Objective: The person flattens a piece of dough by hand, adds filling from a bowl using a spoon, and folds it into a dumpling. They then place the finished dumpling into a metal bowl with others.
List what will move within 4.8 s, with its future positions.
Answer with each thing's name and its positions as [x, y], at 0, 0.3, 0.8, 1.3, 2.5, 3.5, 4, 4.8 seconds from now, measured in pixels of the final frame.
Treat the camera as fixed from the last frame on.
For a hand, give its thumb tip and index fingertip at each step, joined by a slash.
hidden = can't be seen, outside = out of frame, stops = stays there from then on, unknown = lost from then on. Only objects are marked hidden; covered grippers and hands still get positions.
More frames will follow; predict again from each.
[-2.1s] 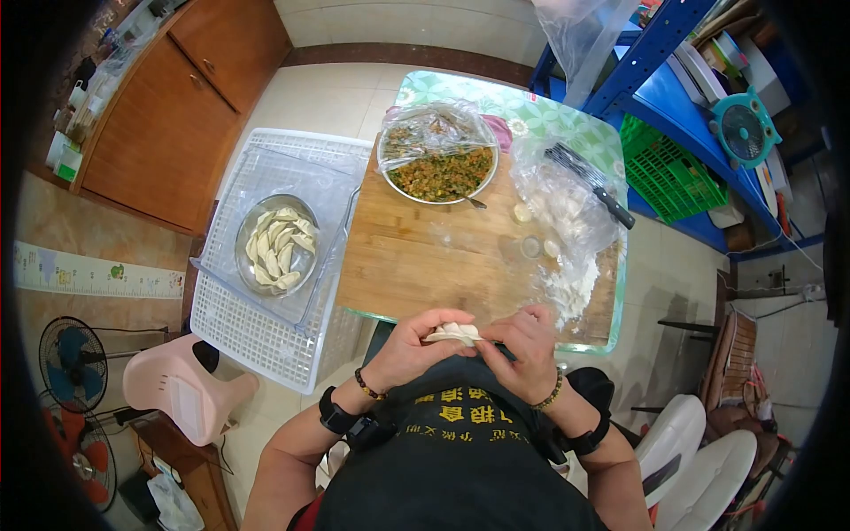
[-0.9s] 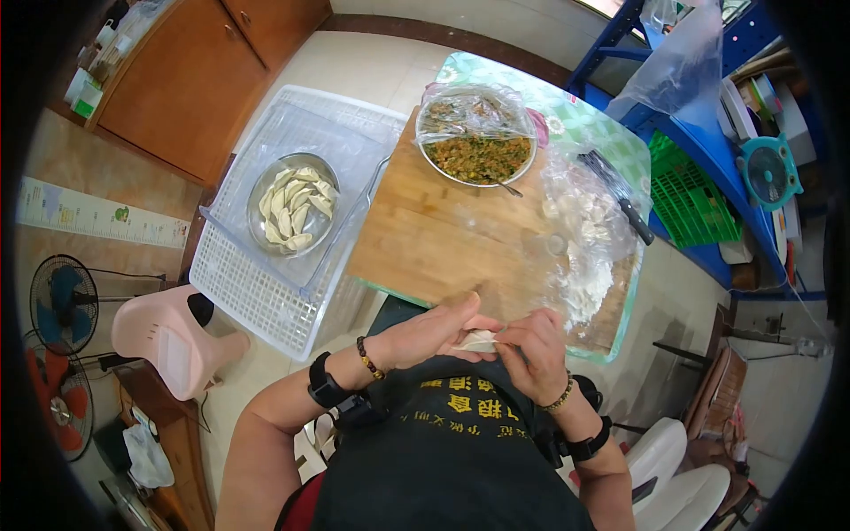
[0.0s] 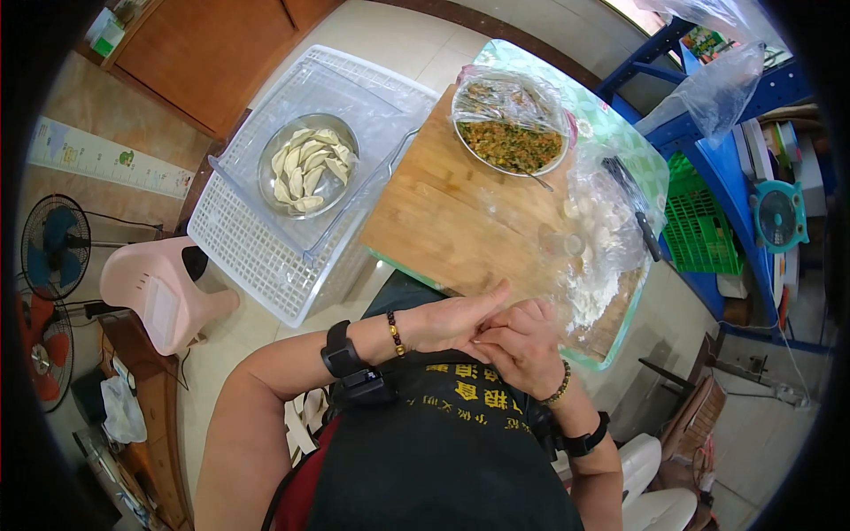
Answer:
pleated dumpling: [494, 334] [495, 336] [483, 323] [487, 320] [325, 186] [342, 174] [332, 183] [332, 183]
left hand: [506, 284]/[523, 336] [490, 274]/[516, 325] [471, 254]/[506, 315] [488, 320]/[501, 310] [328, 177]/[323, 184] [332, 190]/[333, 190] [323, 186]/[320, 187] [334, 183]/[328, 192]
right hand: [479, 355]/[484, 338] [490, 349]/[504, 315] [508, 340]/[515, 331] [505, 331]/[512, 326] [484, 290]/[483, 282] [485, 291]/[485, 283] [476, 291]/[477, 283] [476, 292]/[478, 284]

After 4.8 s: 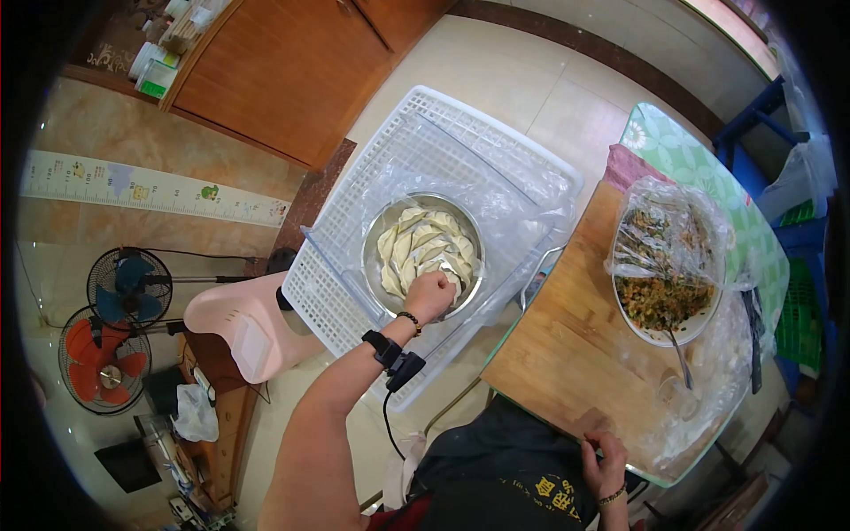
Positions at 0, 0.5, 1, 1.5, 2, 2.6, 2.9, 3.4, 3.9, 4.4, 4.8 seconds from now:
small round piece of dough: hidden hidden hidden hidden hidden hidden hidden hidden [699, 401] [686, 412] [675, 421]
left hand: [452, 285]/[444, 291] [424, 273]/[423, 280] [416, 312]/[427, 311] [398, 310]/[405, 312] [392, 314]/[397, 310] [384, 330]/[395, 327] [388, 339]/[397, 341] [473, 377]/[478, 385] [566, 416]/[571, 416] [585, 419]/[589, 416] [581, 411]/[584, 408]
right hand: [585, 445]/[589, 439] [586, 448]/[589, 441] [581, 452]/[585, 444] [582, 452]/[585, 443] [576, 451]/[580, 443] [572, 455]/[576, 447] [568, 456]/[575, 448] [651, 453]/[651, 454] [692, 417]/[712, 397] [687, 409]/[699, 391] [669, 423]/[682, 414]

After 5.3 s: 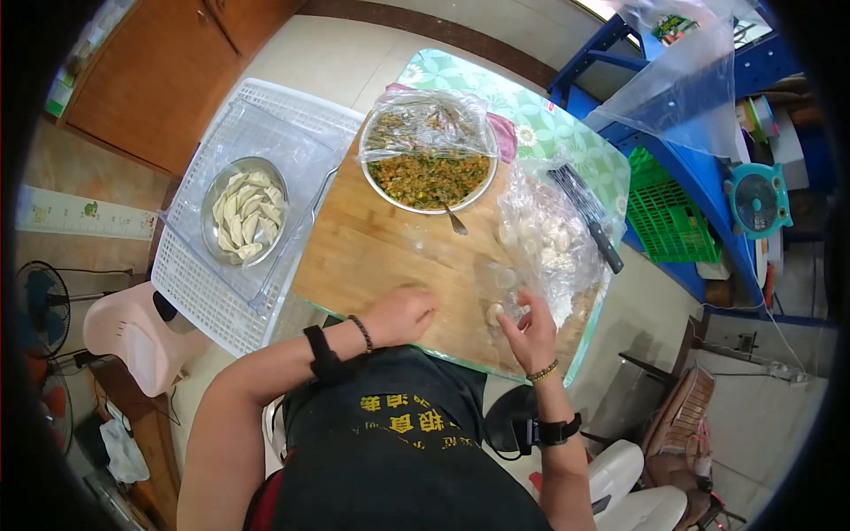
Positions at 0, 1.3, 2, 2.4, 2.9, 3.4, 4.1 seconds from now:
small round piece of dough: [494, 315] [523, 313] [486, 306] [484, 307] [477, 303] [474, 302] [466, 302]
clear glass cup: [502, 281] [576, 349] [550, 375] [523, 358] [511, 347] stops
left hand: [428, 315]/[431, 309] [527, 317]/[514, 310] [492, 305]/[483, 302] [489, 316]/[486, 291] [482, 315]/[485, 291] [476, 311]/[477, 290] [469, 310]/[469, 288]
right hand: [498, 318]/[520, 293] [597, 352]/[570, 338] [575, 379]/[542, 357] [530, 367]/[511, 351] [514, 349]/[500, 346] [511, 349]/[500, 342] [508, 351]/[498, 344]

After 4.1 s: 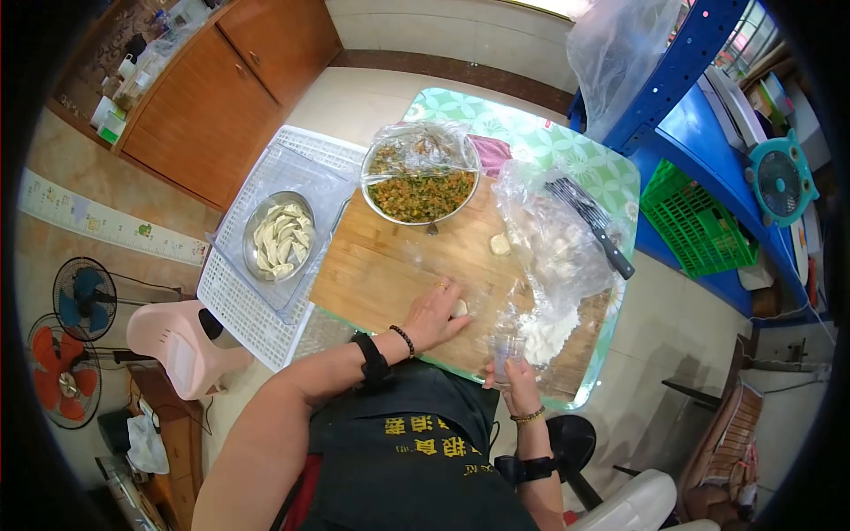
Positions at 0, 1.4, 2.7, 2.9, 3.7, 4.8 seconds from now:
small round piece of dough: [458, 308] hidden hidden hidden hidden [415, 299]
clear glass cup: [506, 356] [505, 356] [502, 373] [492, 379] [487, 394] [430, 291]
left hand: [463, 317]/[461, 295] [464, 322]/[462, 293] [482, 280]/[469, 250] [487, 274]/[473, 244] [488, 289]/[472, 252] [409, 308]/[409, 286]
right hand: [504, 360]/[497, 354] [505, 359]/[496, 354] [502, 373]/[499, 353] [494, 376]/[493, 358] [488, 382]/[494, 362] [417, 298]/[446, 264]

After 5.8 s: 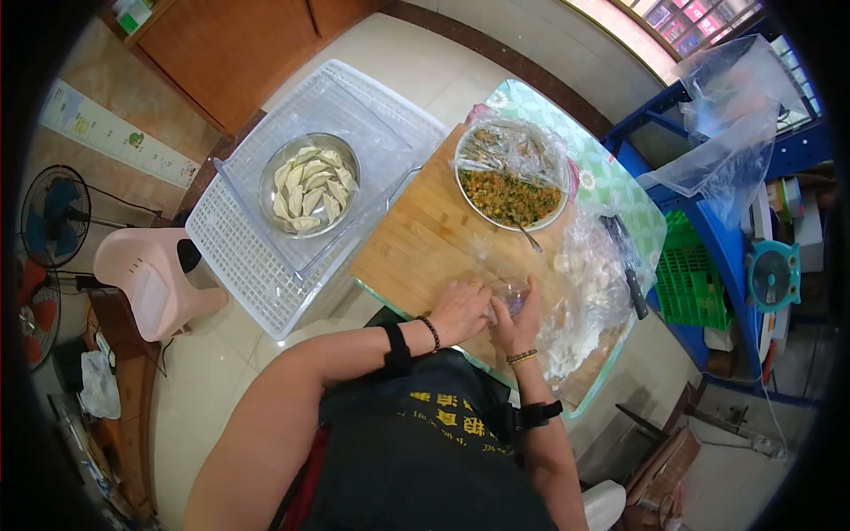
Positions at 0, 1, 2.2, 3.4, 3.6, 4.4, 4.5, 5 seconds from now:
clear glass cup: [510, 297] [526, 285] [532, 281] [521, 314] [511, 308] [503, 303] [486, 299] [483, 296]
left hand: [488, 321]/[484, 303] [472, 355]/[492, 330] [479, 348]/[485, 306] [477, 372]/[494, 339] [471, 372]/[488, 340] [470, 364]/[485, 329] [463, 366]/[479, 331] [461, 363]/[475, 325]
right hand: [492, 301]/[529, 275] [509, 290]/[544, 264] [518, 283]/[552, 263] [506, 317]/[537, 292] [500, 308]/[527, 281] [483, 312]/[510, 277] [478, 311]/[500, 277] [476, 304]/[496, 274]

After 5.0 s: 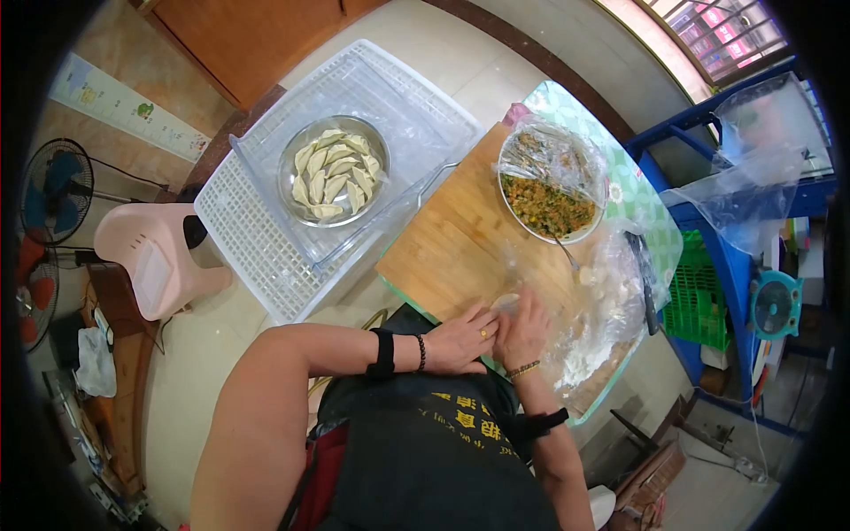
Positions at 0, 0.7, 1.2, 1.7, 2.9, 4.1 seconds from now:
clear glass cup: [511, 304] [550, 281] [538, 306] [536, 299] [553, 299] [514, 303]
left hand: [484, 370]/[501, 332] [499, 353]/[506, 308] [490, 381]/[506, 342] [490, 380]/[504, 343] [495, 366]/[511, 330] [482, 374]/[500, 339]
right hand: [503, 311]/[527, 283] [540, 288]/[573, 268] [527, 307]/[560, 286] [530, 303]/[563, 280] [546, 310]/[578, 287] [506, 312]/[532, 281]

